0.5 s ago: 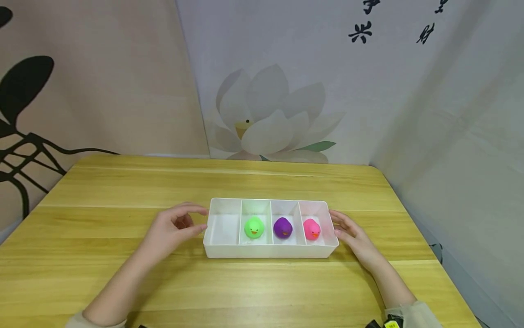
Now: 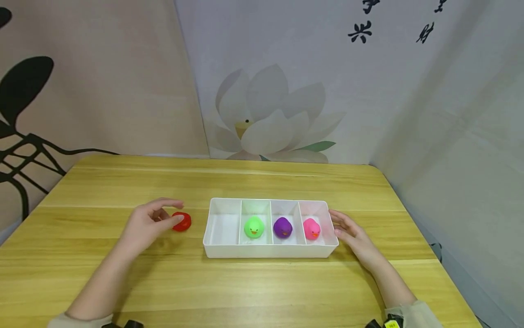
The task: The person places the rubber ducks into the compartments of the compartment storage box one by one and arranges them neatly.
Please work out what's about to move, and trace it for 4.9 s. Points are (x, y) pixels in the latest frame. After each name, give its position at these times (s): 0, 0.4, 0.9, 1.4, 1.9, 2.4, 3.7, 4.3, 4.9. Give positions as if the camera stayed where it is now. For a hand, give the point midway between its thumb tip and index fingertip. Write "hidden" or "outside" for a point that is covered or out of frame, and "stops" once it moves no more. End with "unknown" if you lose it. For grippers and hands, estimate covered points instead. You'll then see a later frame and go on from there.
red rubber duck: (182, 221) (182, 221) (182, 221) (181, 222) (182, 220) (183, 214) (219, 214) (223, 219) (226, 224)
left hand: (180, 211) (176, 213) (177, 217) (178, 219) (178, 217) (178, 213) (213, 214) (217, 219) (221, 223)

